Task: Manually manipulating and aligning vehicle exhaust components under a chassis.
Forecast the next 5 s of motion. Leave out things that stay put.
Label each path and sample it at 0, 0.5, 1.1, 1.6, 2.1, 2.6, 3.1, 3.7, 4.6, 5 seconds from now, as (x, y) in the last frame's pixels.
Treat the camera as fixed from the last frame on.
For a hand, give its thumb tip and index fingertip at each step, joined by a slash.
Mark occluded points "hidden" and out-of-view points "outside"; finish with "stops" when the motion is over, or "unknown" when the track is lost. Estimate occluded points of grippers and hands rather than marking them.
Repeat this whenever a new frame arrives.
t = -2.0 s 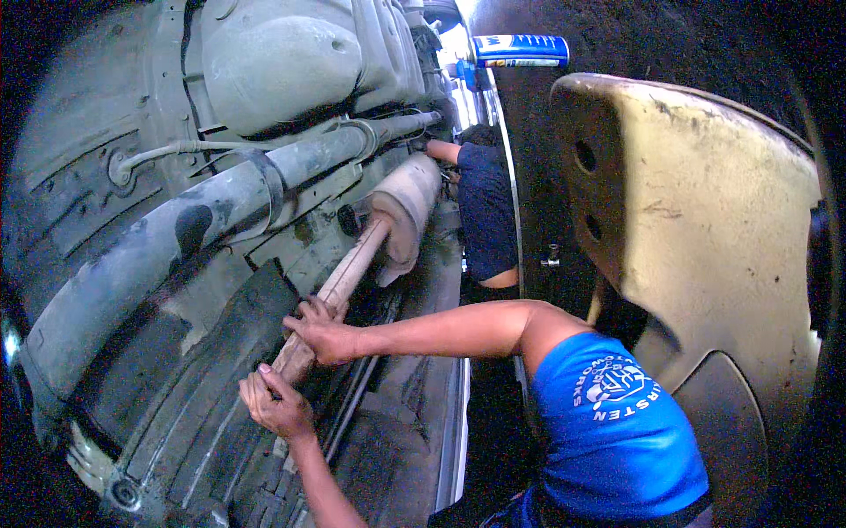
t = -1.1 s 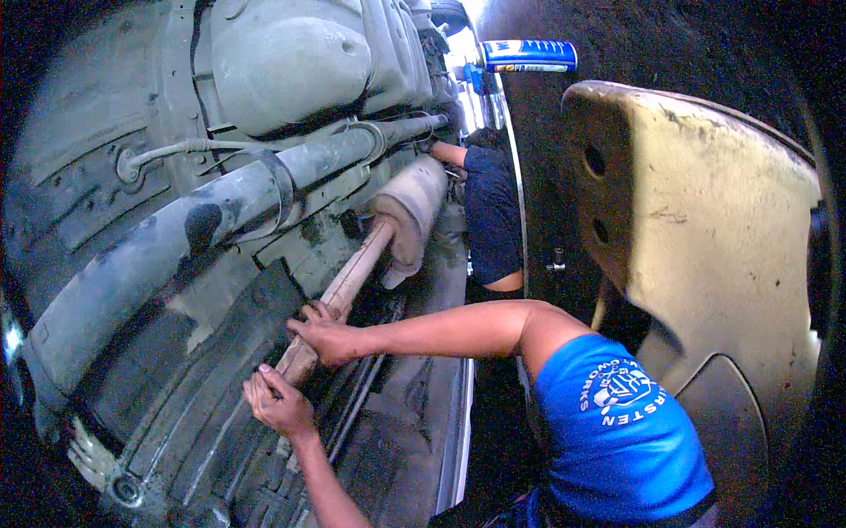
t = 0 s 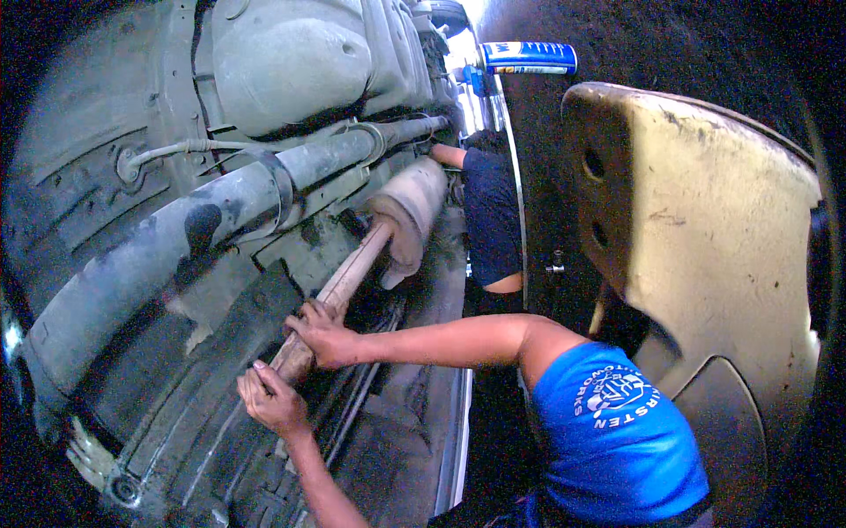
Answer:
rusty exhaust pipe with muffler: (371, 244) (375, 238) (376, 241) (363, 257) (399, 232) (376, 251) (374, 252) (372, 243) (380, 253) (369, 250)
left hand: (260, 361)/(261, 365) (257, 353)/(265, 361) (271, 363)/(265, 361) (260, 365)/(265, 372) (270, 365)/(274, 372) (287, 378)/(292, 391) (290, 377)/(295, 388) (274, 352)/(278, 361) (287, 386)/(295, 397) (266, 370)/(264, 373)
right hand: (319, 358)/(287, 319) (303, 371)/(267, 346) (312, 385)/(273, 353) (378, 245)/(387, 242) (433, 263)/(411, 271) (299, 362)/(302, 344) (297, 356)/(315, 342) (283, 335)/(300, 324) (296, 367)/(313, 353) (278, 358)/(303, 345)

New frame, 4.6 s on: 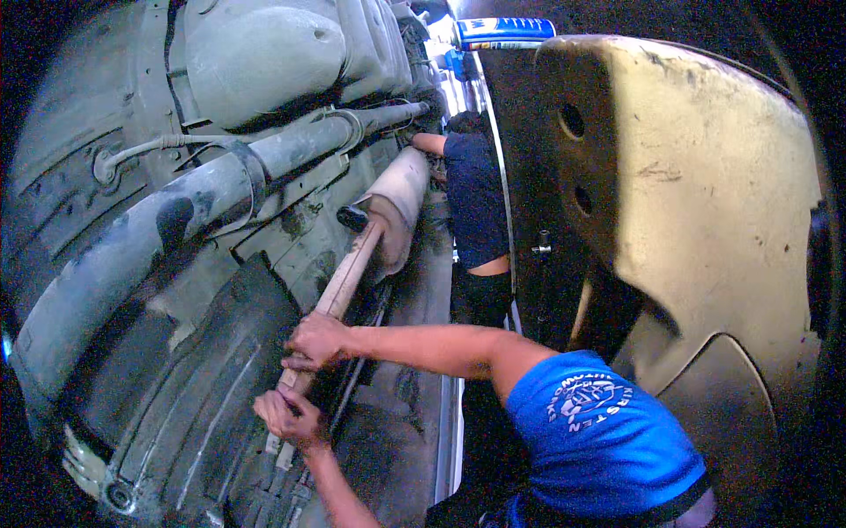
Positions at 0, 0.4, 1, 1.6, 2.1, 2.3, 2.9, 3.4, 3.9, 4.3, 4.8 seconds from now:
rusty exhaust pipe with muffler: (366, 243) (354, 241) (360, 239) (356, 243) (347, 249) (347, 252) (345, 252) (355, 261) (340, 256) (345, 262) (342, 254)
left hand: (277, 386)/(285, 397) (254, 370)/(252, 373) (259, 373)/(265, 377) (263, 378)/(272, 387) (270, 377)/(266, 379) (275, 373)/(272, 379) (265, 374)/(271, 379) (301, 393)/(301, 397) (265, 375)/(270, 380) (280, 387)/(284, 391) (264, 370)/(266, 373)
right hand: (284, 365)/(301, 350) (265, 357)/(291, 342) (273, 355)/(295, 341) (274, 360)/(296, 344) (276, 354)/(296, 341) (280, 354)/(298, 342) (277, 356)/(294, 342) (305, 368)/(310, 352) (279, 354)/(301, 340) (288, 361)/(303, 347) (275, 352)/(296, 338)

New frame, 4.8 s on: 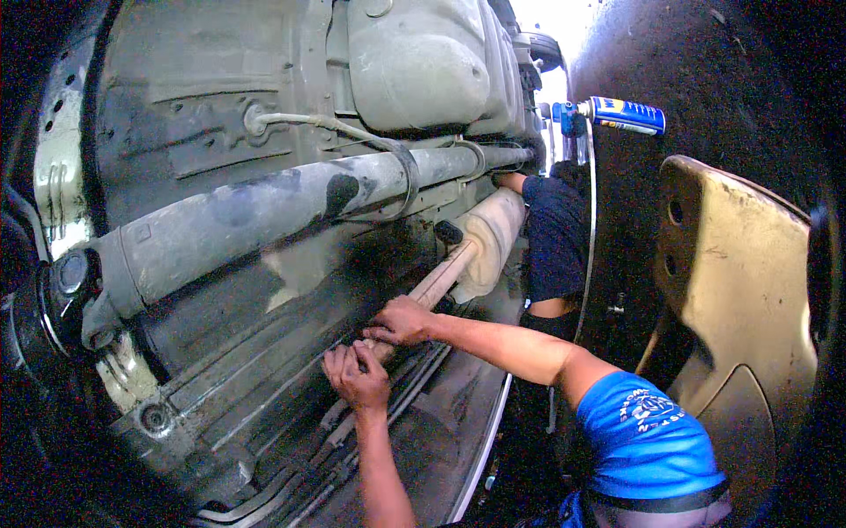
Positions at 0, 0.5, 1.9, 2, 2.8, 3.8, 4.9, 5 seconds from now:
rusty exhaust pipe with muffler: (453, 264) (454, 260) (460, 265) (461, 272) (461, 270) (440, 265) (441, 273) (439, 275)
left hand: (357, 344)/(355, 347) (355, 337)/(349, 338) (366, 354)/(365, 361) (376, 368)/(376, 374) (387, 363)/(385, 369) (370, 334)/(367, 338) (386, 349)/(385, 353) (392, 349)/(393, 354)
right hand: (365, 333)/(386, 327) (361, 330)/(382, 325) (372, 340)/(389, 334) (379, 350)/(394, 343) (388, 346)/(390, 333) (463, 226)/(476, 222) (438, 250)/(430, 260) (443, 240)/(433, 250)

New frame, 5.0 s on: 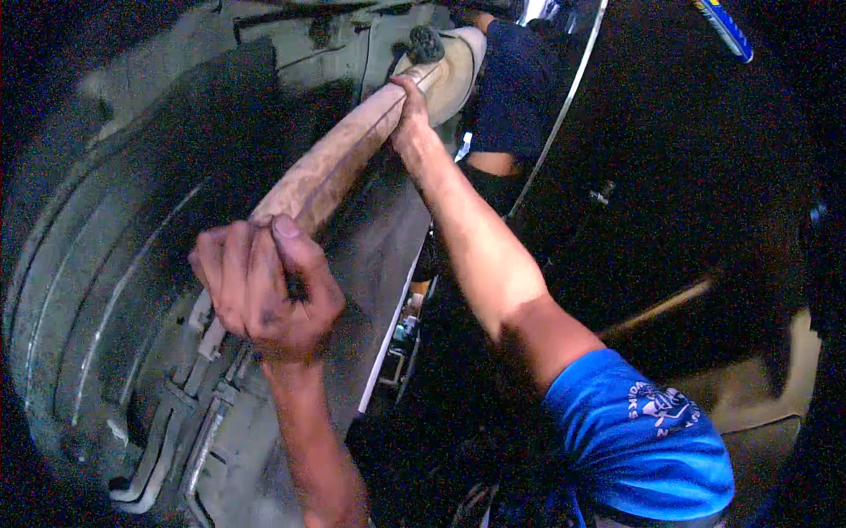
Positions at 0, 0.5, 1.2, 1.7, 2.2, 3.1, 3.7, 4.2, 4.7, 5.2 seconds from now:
rusty exhaust pipe with muffler: (383, 110) (370, 96) (409, 101) (380, 114) (360, 129) (358, 139) (377, 167) (385, 147) (399, 142) (390, 135)
left hand: (282, 222)/(282, 232) (225, 204)/(224, 211) (299, 205)/(290, 213) (239, 198)/(231, 204) (239, 198)/(238, 210) (228, 213)/(221, 217) (236, 255)/(229, 257) (222, 244)/(219, 262) (224, 226)/(217, 236) (190, 212)/(193, 239)
right hand: (394, 74)/(374, 85) (380, 51)/(367, 63) (407, 56)/(388, 67) (374, 87)/(361, 96) (357, 106)/(348, 115) (354, 122)/(351, 133) (363, 173)/(360, 185) (340, 174)/(364, 188) (340, 172)/(373, 186) (318, 166)/(349, 176)

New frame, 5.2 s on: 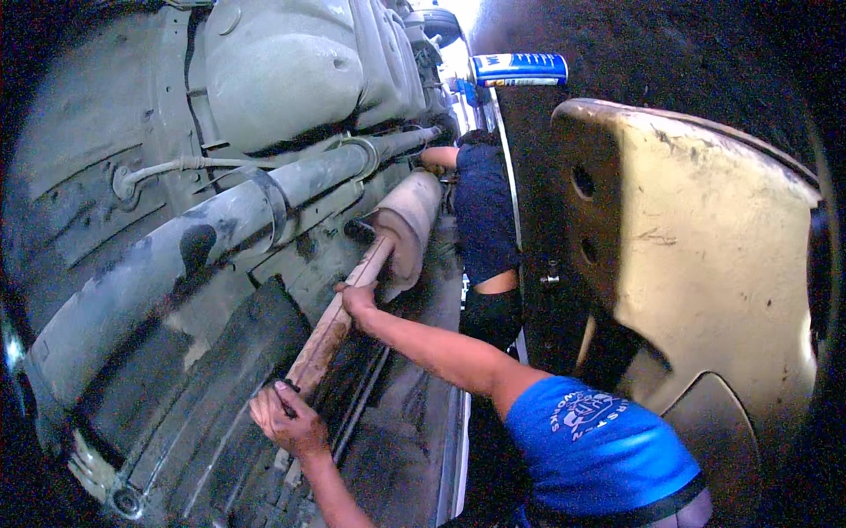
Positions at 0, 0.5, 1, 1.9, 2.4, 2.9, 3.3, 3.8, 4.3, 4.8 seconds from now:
rusty exhaust pipe with muffler: (373, 259) (389, 252) (367, 256) (372, 253) (374, 246) (352, 266) (378, 250) stops
left hand: (277, 384)/(283, 392) (293, 370)/(296, 375) (266, 365)/(273, 370) (275, 354)/(276, 359) (397, 283)/(384, 278) (361, 337)/(341, 335) (396, 428)/(373, 426) (409, 480)/(391, 482) (403, 485)/(382, 490) (404, 487)/(383, 492)
right hand: (334, 287)/(360, 280) (352, 273)/(377, 271) (337, 275)/(356, 274) (337, 273)/(367, 270) (371, 289)/(369, 288) (328, 296)/(332, 294) (337, 276)/(353, 273) (340, 269)/(372, 266) stops

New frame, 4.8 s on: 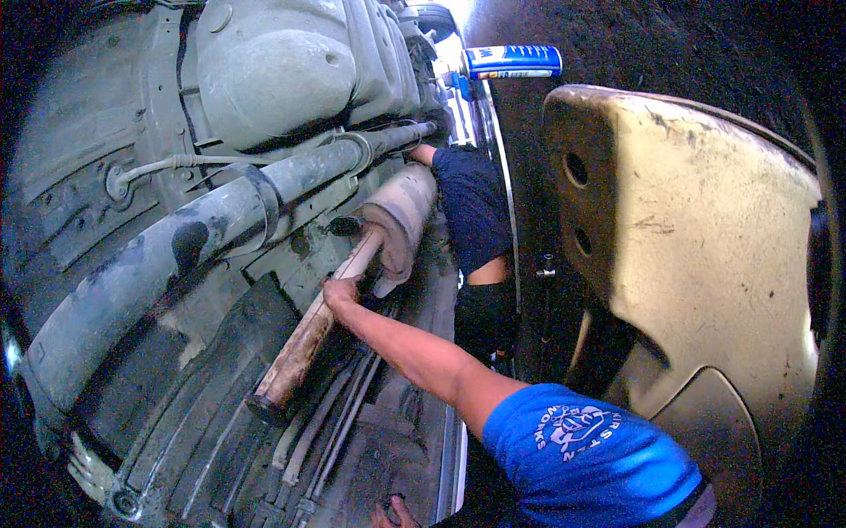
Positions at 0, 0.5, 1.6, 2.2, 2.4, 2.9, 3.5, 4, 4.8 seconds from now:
left hand: (401, 498)/(382, 502) (411, 481)/(374, 468) (315, 325)/(309, 313) (309, 327)/(304, 318) (314, 322)/(310, 314) (313, 323)/(309, 311) (315, 326)/(309, 311) (320, 326)/(312, 313) (310, 326)/(304, 311)
right hand: (324, 279)/(362, 274) (325, 276)/(352, 274) (330, 268)/(340, 276) (326, 272)/(337, 280) (331, 268)/(342, 277) (330, 268)/(340, 276) (330, 270)/(342, 276) (336, 272)/(347, 277) (326, 271)/(340, 281)

